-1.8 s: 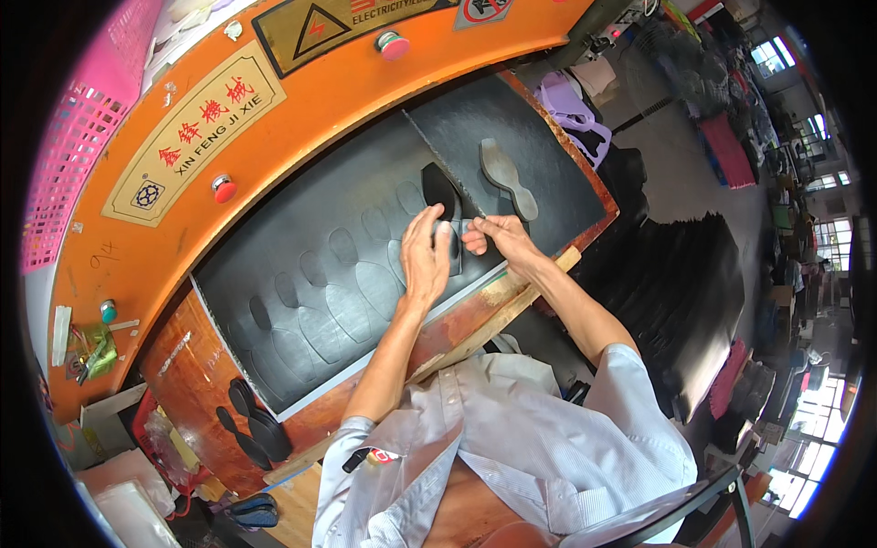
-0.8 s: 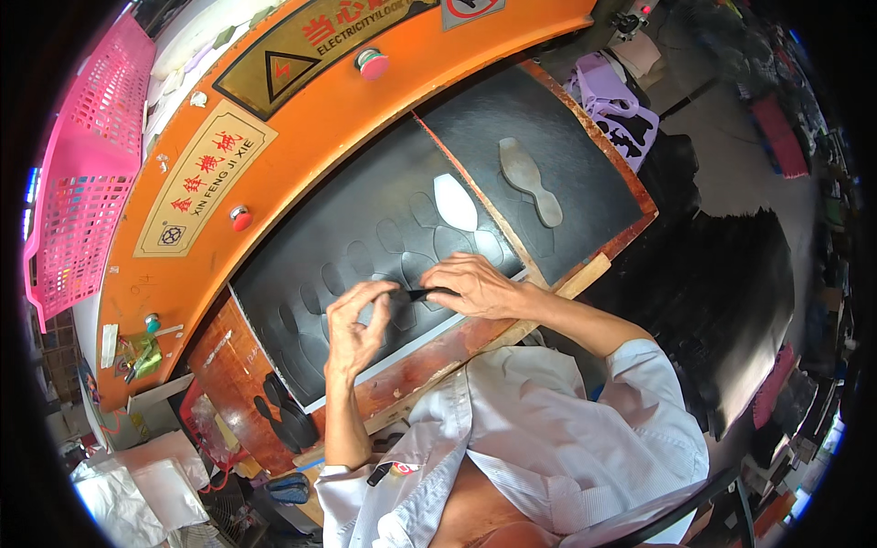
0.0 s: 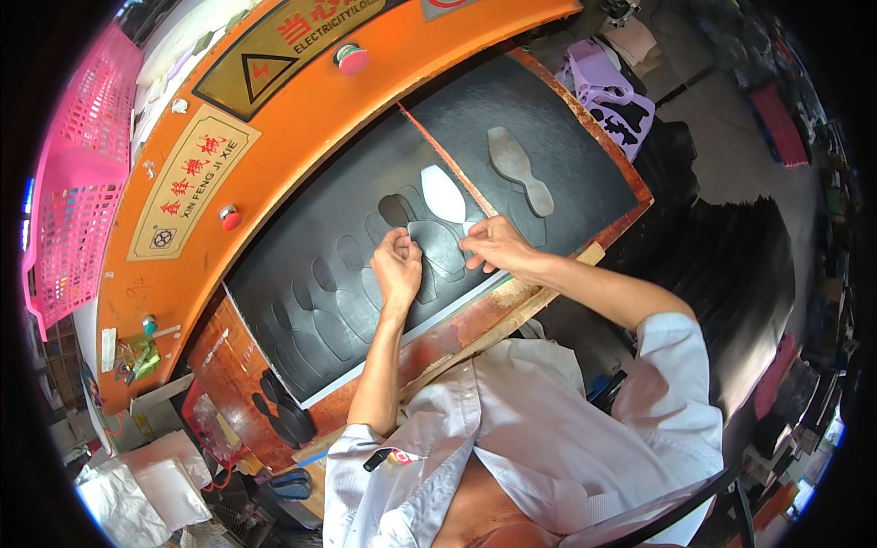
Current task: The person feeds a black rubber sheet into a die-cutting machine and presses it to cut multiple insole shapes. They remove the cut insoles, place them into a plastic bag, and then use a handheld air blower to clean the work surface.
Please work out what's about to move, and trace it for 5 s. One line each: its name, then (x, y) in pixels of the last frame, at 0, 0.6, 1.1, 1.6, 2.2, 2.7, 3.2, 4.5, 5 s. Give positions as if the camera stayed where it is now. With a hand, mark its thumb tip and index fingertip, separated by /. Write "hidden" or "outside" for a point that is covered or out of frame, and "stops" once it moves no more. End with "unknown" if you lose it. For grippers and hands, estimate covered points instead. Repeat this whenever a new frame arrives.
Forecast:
stack of black rubber insoles: (430, 241) (427, 236) (346, 256) (387, 246) (342, 277) (361, 266) (310, 308) (279, 321) (309, 303)
left hand: (413, 241)/(405, 232) (462, 254)/(423, 230) (359, 277)/(352, 262) (416, 271)/(388, 259) (358, 299)/(338, 288) (389, 289)/(364, 279) (297, 317)/(315, 307) (292, 335)/(291, 327) (336, 330)/(313, 322)
right hand: (461, 239)/(467, 242) (448, 226)/(446, 238) (451, 255)/(450, 237) (405, 248)/(409, 267) (389, 278)/(410, 284) (388, 261)/(391, 278) (387, 295)/(391, 280) (362, 312)/(370, 297) (328, 304)/(336, 320)

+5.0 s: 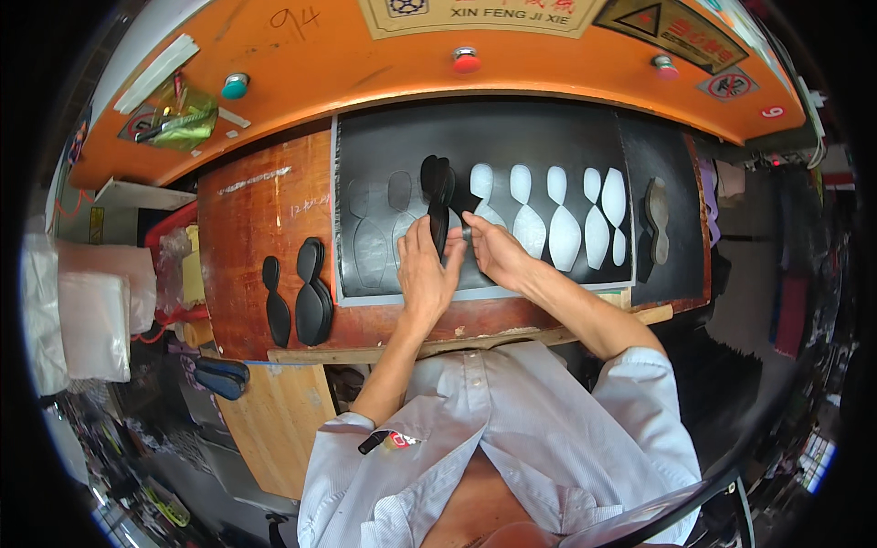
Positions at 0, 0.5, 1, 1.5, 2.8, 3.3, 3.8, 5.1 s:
stack of black rubber insoles: (438, 199) (380, 203) (391, 206) (352, 214) (384, 285) (394, 323) (346, 339) (296, 299)
left hand: (452, 243)/(426, 220) (389, 238)/(369, 222) (396, 239)/(376, 228) (366, 247)/(339, 230) (409, 315)/(413, 314) (380, 336)/(414, 315) (361, 369)/(364, 365) (302, 306)/(283, 301)
right hand: (461, 213)/(451, 233) (427, 235)/(430, 245) (419, 232)/(413, 242) (385, 240)/(390, 252) (360, 278)/(371, 266) (356, 255)/(357, 264) (360, 325)/(334, 305) (309, 283)/(294, 274)

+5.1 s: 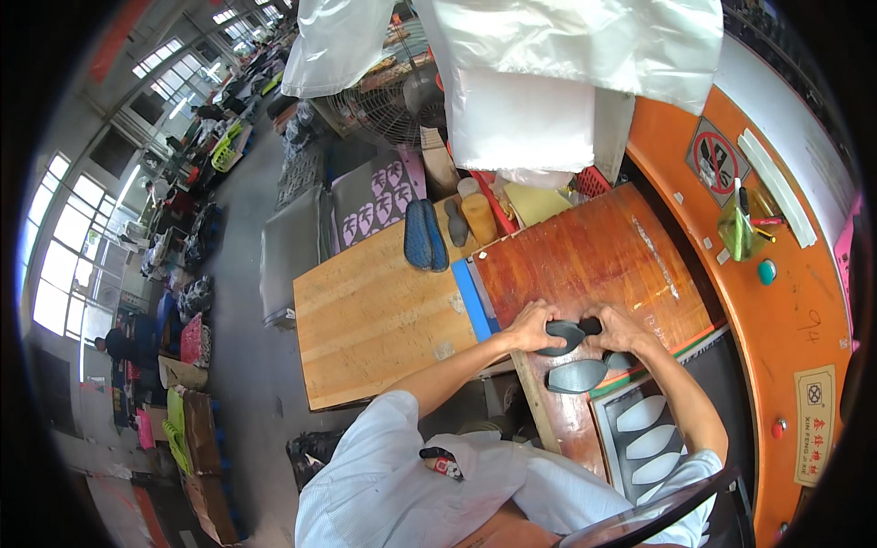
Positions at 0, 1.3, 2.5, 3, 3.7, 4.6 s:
clear plastic bag: hidden hidden outside outside (407, 270) (352, 379)
left hand: (560, 345)/(555, 319) (567, 341)/(556, 329) (416, 371)/(421, 368) (431, 363)/(437, 360) (378, 326)/(410, 303) (343, 352)/(354, 366)
right hand: (586, 348)/(586, 326) (581, 333)/(597, 321) (481, 27)/(523, 30) (389, 50)/(441, 55) (391, 387)/(402, 374) (357, 385)/(366, 394)

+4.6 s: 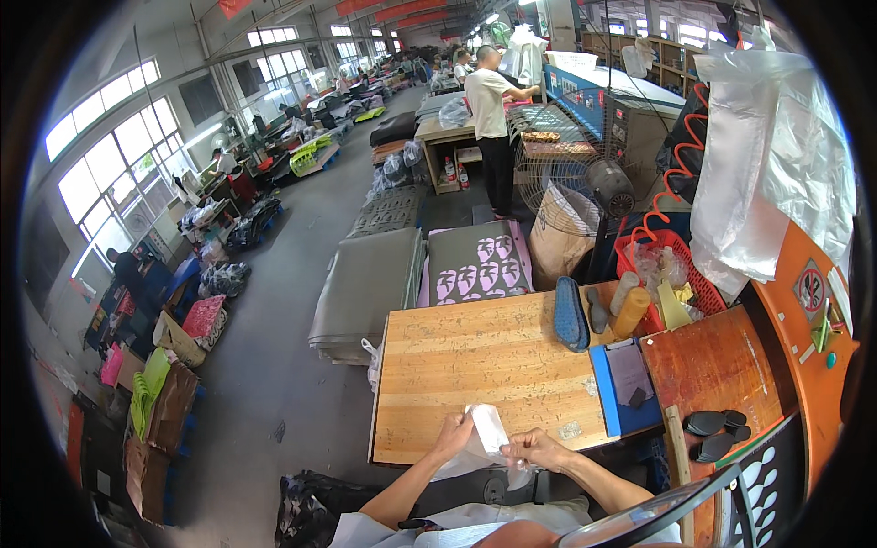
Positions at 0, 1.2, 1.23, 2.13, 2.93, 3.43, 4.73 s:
clear plastic bag: (484, 441) (510, 437) (512, 434) (489, 446) (480, 328) (506, 425) (504, 437)
left hand: (474, 409)/(477, 427) (444, 453)/(446, 459) (443, 453)/(445, 459) (464, 452)/(445, 425) (408, 375)/(402, 363) (445, 414)/(452, 412) (433, 433)/(445, 431)
right hand: (502, 450)/(506, 461) (540, 411)/(540, 415) (541, 410)/(541, 416) (513, 416)/(519, 424) (547, 364)/(563, 344) (573, 401)/(568, 397) (563, 422)/(559, 426)

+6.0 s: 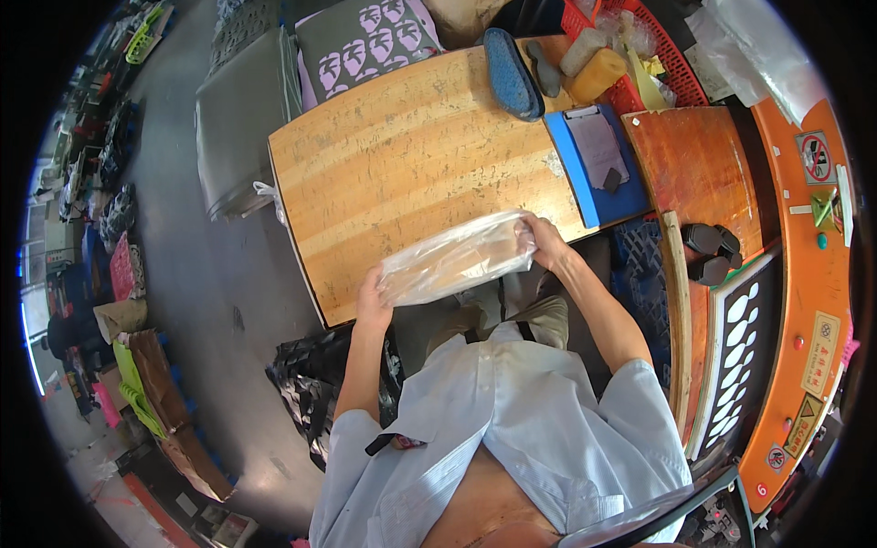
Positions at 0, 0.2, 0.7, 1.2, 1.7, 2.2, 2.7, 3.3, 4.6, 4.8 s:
stack of black rubber insoles: (707, 240) (707, 240) (707, 240) (707, 240) (707, 240) (707, 240) (705, 240) (688, 233) (690, 244) (676, 241)
clear plastic bag: (456, 258) (451, 253) (442, 237) (450, 224) (448, 233) (471, 235) (497, 235) stops
left hand: (372, 265)/(383, 263) (383, 253)/(383, 254) (448, 277)/(455, 263) (454, 266)/(455, 250) (448, 268)/(441, 235) (460, 257)/(461, 236) (689, 231)/(687, 210) (695, 245)/(687, 232) (707, 246)/(701, 241) (702, 244)/(696, 236)
right hand: (518, 218)/(511, 231) (507, 221)/(510, 230) (476, 226)/(490, 195) (464, 248)/(460, 231) (473, 248)/(472, 230) (600, 256)/(605, 252) (696, 274)/(686, 280) (693, 260)/(686, 273) (706, 267)/(693, 261) (707, 269)/(694, 262)

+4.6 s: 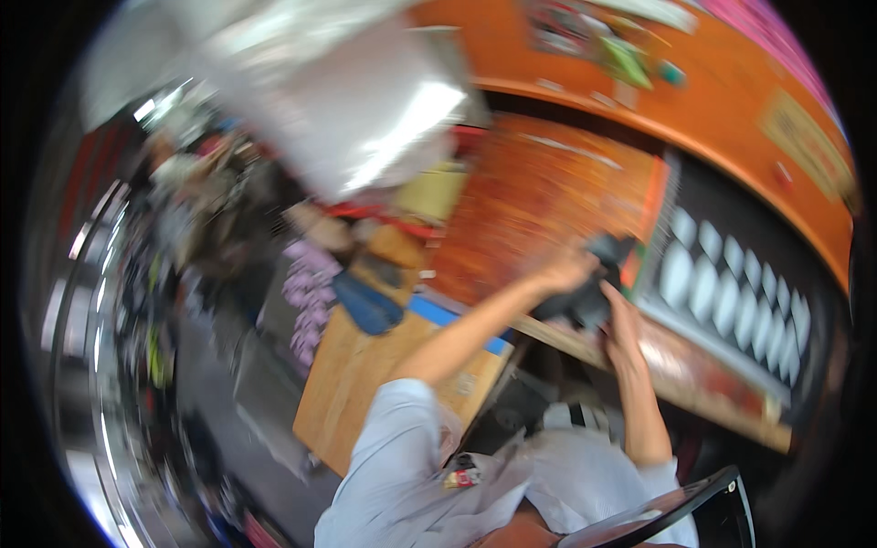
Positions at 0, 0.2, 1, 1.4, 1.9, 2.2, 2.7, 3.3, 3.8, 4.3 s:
stack of black rubber insoles: (575, 281) (572, 284) (575, 277) (575, 276) (569, 274) (553, 273) (531, 250) (537, 261) (543, 278) (545, 273)
stack of black rubber insoles: (598, 296) (607, 286) (599, 288) (608, 278) (606, 269) (595, 266) (566, 239) (558, 257) (553, 272) (550, 260)
left hand: (594, 259)/(593, 253) (596, 254)/(591, 250) (599, 255)/(590, 241) (592, 247)/(588, 237) (584, 239)/(583, 236) (560, 234)/(570, 240) (510, 229)/(537, 224) (526, 259)/(508, 224) (532, 294)/(553, 234) (533, 293)/(538, 233)
right hand: (606, 284)/(599, 283) (612, 280)/(605, 279) (608, 272)/(598, 270) (623, 266)/(607, 257) (623, 262)/(607, 246) (611, 252)/(595, 239) (571, 268)/(587, 239) (554, 293)/(577, 246) (554, 305)/(558, 246) (546, 298)/(561, 236)

